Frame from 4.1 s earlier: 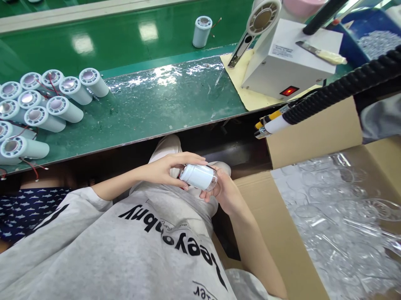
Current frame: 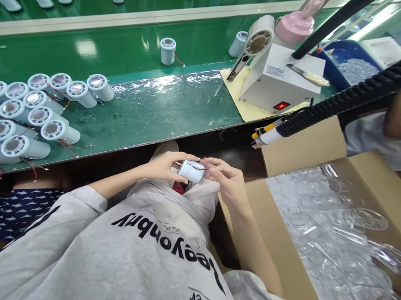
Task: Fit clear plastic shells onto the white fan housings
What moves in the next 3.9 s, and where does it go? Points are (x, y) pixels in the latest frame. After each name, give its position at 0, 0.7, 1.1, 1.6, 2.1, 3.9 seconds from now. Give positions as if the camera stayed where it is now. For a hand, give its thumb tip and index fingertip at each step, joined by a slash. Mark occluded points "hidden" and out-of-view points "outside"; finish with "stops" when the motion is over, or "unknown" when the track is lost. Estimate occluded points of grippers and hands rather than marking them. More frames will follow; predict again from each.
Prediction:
white fan housing with wires: (192, 171) (194, 174) (194, 176) (195, 178) (198, 177) (169, 48)
clear plastic shell: (207, 171) (206, 179) (203, 179) (201, 180) (202, 179) (169, 51)
white fan housing with wires: (100, 87) (100, 87) (100, 87) (100, 87) (100, 87) (127, 93)
left hand: (189, 184)/(200, 162) (188, 190)/(204, 164) (186, 190)/(205, 165) (186, 189)/(204, 168) (188, 193)/(207, 166) (131, 97)/(129, 92)
right hand: (204, 170)/(205, 176) (199, 187)/(203, 167) (206, 178)/(204, 168) (212, 165)/(194, 184) (204, 189)/(202, 168) (313, 198)/(299, 191)

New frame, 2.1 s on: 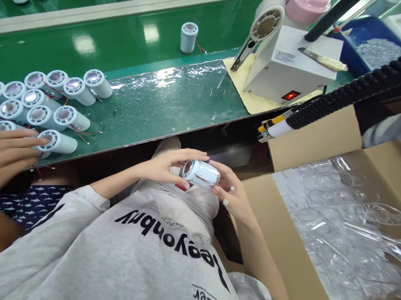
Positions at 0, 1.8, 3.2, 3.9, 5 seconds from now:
white fan housing with wires: (200, 173) (173, 36) stops
clear plastic shell: (204, 175) (173, 39) stops
white fan housing with wires: (98, 83) (124, 88) (191, 164) (198, 169) (245, 142)
clear plastic shell: hidden hidden (204, 170) (210, 173) (248, 151)
left hand: (191, 190)/(210, 162) (128, 92)/(126, 88) (195, 177)/(200, 158) (195, 185)/(210, 158) (239, 150)/(242, 133)
right hand: (206, 186)/(204, 164) (324, 193)/(308, 186) (202, 167)/(204, 174) (202, 185)/(207, 165) (238, 156)/(247, 146)

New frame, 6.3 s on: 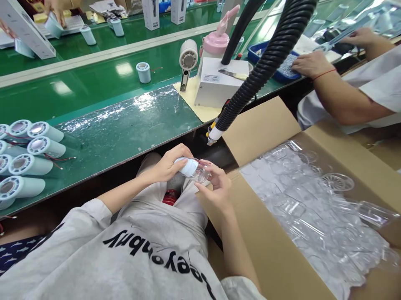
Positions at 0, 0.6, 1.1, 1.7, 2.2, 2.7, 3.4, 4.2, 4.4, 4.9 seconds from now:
white fan housing with wires: (187, 166) (183, 176) (178, 185) (177, 189) (177, 187) (178, 187) (201, 155) (194, 182) (189, 188) (187, 186)
clear plastic shell: (201, 174) (196, 180) (186, 187) (183, 191) (181, 188) (182, 189) (203, 156) (198, 183) (225, 216) hidden
left hand: (189, 161)/(192, 162) (181, 190)/(192, 159) (171, 204)/(188, 174) (169, 206)/(187, 179) (172, 200)/(184, 174) (168, 202)/(184, 171) (194, 162)/(205, 146) (179, 187)/(193, 175) (186, 192)/(193, 176) (190, 176)/(192, 178)
right hand: (194, 183)/(204, 170) (187, 190)/(194, 173) (186, 192)/(189, 177) (191, 177)/(181, 189) (186, 194)/(186, 182) (183, 198)/(185, 182) (204, 163)/(206, 156) (201, 191)/(200, 186) (231, 227)/(232, 198) outside

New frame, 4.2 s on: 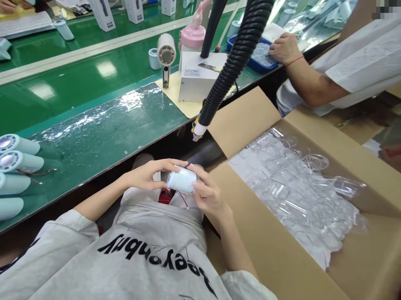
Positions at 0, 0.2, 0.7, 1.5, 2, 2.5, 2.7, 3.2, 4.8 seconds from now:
white fan housing with wires: (182, 180) (178, 187) (177, 184) (158, 187) (152, 181) (160, 187) (158, 181) (159, 189) (158, 187)
clear plastic shell: (185, 181) (214, 209) hidden hidden hidden hidden hidden hidden hidden
clear plastic shell: hidden hidden hidden (179, 179) (168, 183) (170, 185) (167, 182) (168, 189) (164, 187)
left hand: (168, 187)/(180, 173) (175, 191)/(181, 174) (179, 174)/(181, 175) (165, 174)/(165, 180) (160, 190)/(160, 174) (157, 200)/(169, 179) (157, 195)/(164, 169) (153, 207)/(164, 176) (152, 203)/(161, 174)
right hand: (190, 188)/(187, 184) (220, 219)/(220, 191) (340, 297)/(334, 293) (179, 189)/(166, 177) (160, 187)/(163, 189) (169, 180)/(177, 191) (163, 194)/(165, 187) (165, 202)/(166, 182) (166, 194)/(166, 182)

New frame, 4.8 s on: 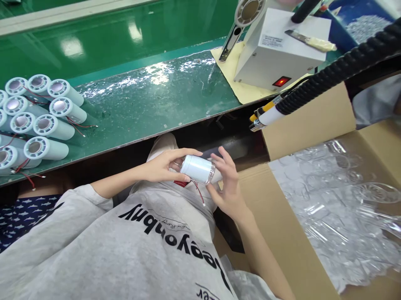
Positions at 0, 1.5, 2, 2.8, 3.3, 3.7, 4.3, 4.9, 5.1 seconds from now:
white fan housing with wires: (197, 168) (135, 32) stops
clear plastic shell: (203, 170) (136, 36) stops
white fan housing with wires: (67, 110) hidden (47, 120) (176, 167) (180, 156) (176, 160) (185, 165) (190, 167) (191, 170)
clear plastic shell: hidden hidden hidden (199, 157) (191, 169) (199, 167) (196, 168) (202, 171) (203, 173)
left hand: (192, 182)/(204, 156) (118, 38)/(92, 22) (84, 133)/(86, 110) (188, 158)/(187, 162) (191, 161)/(189, 152) (182, 146)/(182, 158) (189, 178)/(195, 157) (188, 182)/(201, 156) (186, 185)/(203, 158)

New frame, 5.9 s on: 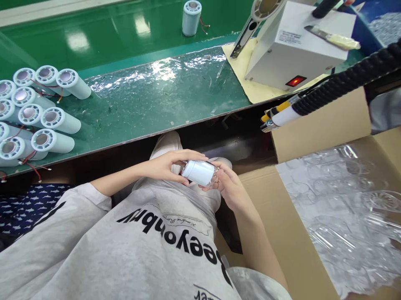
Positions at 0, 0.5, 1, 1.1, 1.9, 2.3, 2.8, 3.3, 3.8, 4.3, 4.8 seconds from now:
white fan housing with wires: (199, 172) (199, 175) (197, 164) (200, 167) (202, 176) (200, 172) (202, 176) (200, 178) (197, 172) (196, 170) (199, 177)
clear plastic shell: (209, 177) (205, 177) (222, 176) (221, 177) (208, 178) (207, 175) (206, 177) (206, 180) (201, 173) (200, 171) (201, 177)
left hand: (190, 186)/(210, 161) (188, 189)/(209, 163) (186, 180)/(202, 150) (188, 183)/(206, 153) (190, 190)/(213, 165) (195, 187)/(210, 158) (190, 191)/(213, 162) (186, 190)/(208, 166) (189, 185)/(203, 163) stops
right hand: (215, 168)/(206, 166) (212, 178)/(211, 168) (233, 178)/(227, 170) (229, 179)/(224, 170) (218, 159)/(197, 181) (212, 169)/(201, 175) (213, 185)/(207, 162) (207, 191)/(208, 171) (210, 180)/(206, 181) (207, 172)/(201, 170) (193, 186)/(200, 163)

